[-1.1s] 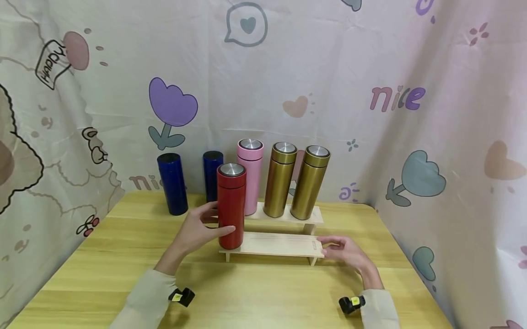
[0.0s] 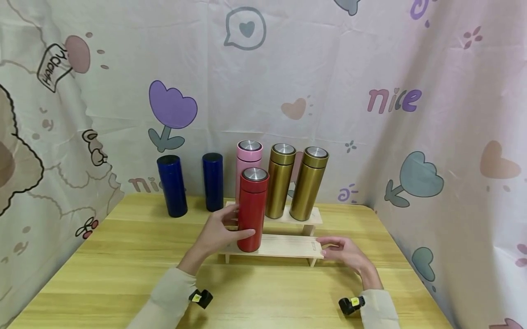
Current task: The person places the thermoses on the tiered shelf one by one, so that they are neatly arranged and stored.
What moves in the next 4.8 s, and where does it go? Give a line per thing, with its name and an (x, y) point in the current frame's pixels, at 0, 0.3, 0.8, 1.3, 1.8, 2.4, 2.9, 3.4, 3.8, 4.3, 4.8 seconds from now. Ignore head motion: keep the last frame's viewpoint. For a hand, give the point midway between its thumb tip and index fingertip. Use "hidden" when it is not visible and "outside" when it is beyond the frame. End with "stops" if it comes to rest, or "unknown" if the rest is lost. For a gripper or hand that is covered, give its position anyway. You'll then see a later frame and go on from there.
red thermos: (252, 211) (256, 211) (264, 212) (269, 212) (276, 213) (282, 215) (288, 216) (294, 216) (300, 217) (304, 218) (305, 218)
left hand: (245, 219) (248, 218) (256, 219) (262, 220) (269, 221) (275, 223) (281, 223) (286, 223) (292, 224) (296, 224) (297, 224)

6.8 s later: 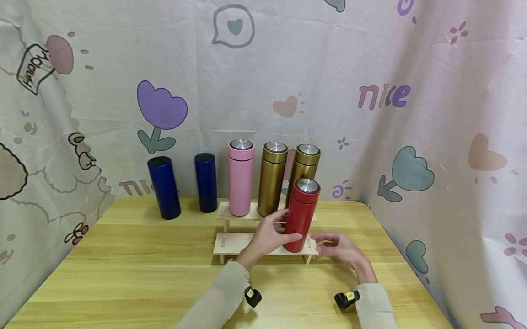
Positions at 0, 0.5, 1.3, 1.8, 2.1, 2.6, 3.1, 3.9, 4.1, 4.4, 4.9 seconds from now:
left hand: (293, 223) (292, 223) (293, 225) (288, 223) (280, 225) (264, 227) (234, 215) (201, 203) (197, 203) (194, 199) (192, 195)

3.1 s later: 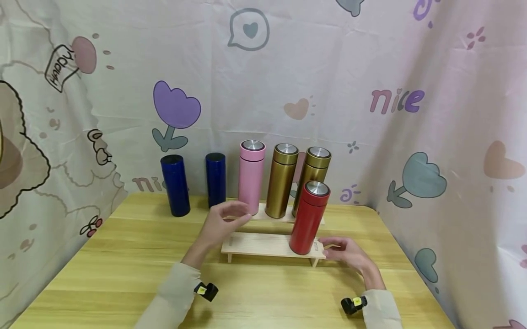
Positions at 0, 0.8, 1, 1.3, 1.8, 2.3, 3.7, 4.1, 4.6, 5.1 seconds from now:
blue thermos: (217, 181) (217, 181) (217, 181) (217, 181) (217, 181) (217, 181) (217, 182) (217, 182) (215, 186) (211, 190)
left hand: (243, 214) (211, 201) (208, 201) (205, 198) (202, 194) (201, 189) (206, 185) (207, 183) (205, 186) (197, 192)

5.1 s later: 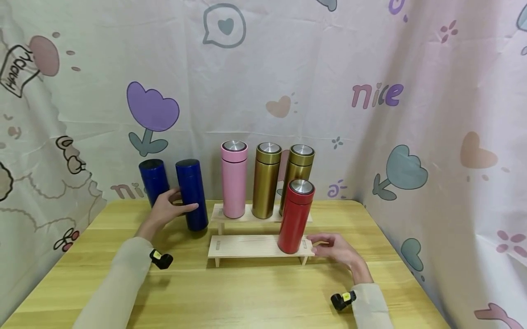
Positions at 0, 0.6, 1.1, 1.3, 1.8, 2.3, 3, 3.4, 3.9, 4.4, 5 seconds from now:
blue thermos: (193, 195) (193, 203) (191, 206) (191, 207) (195, 209) (198, 210) (204, 211) (209, 212) (218, 212) (226, 214) (234, 215)
left hand: (180, 196) (180, 204) (179, 207) (180, 208) (186, 210) (188, 211) (196, 213) (201, 213) (209, 213) (219, 214) (228, 217)

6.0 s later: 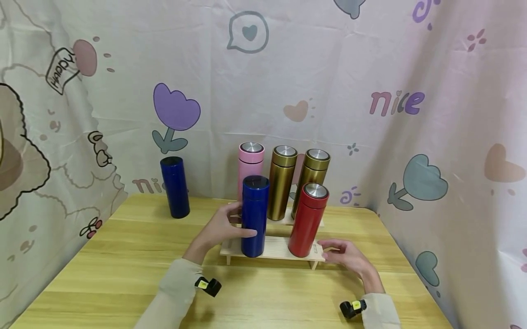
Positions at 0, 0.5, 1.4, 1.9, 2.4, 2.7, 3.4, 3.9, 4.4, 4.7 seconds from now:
blue thermos: (254, 217) (258, 216) (264, 216) (268, 217) (270, 218) (272, 218) (276, 218) stops
left hand: (247, 219) (251, 219) (257, 219) (261, 220) (265, 221) (267, 221) (271, 221) stops

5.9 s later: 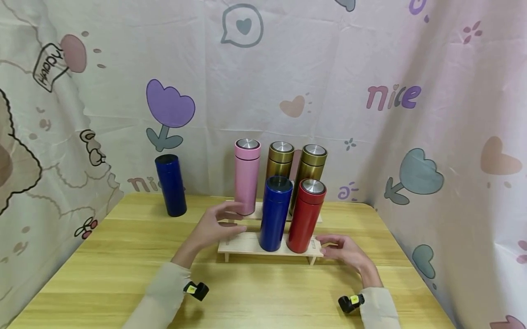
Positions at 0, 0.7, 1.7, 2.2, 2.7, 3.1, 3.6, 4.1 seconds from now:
left hand: (239, 218) (178, 204) (153, 190) (153, 190) (160, 190) (163, 189) stops

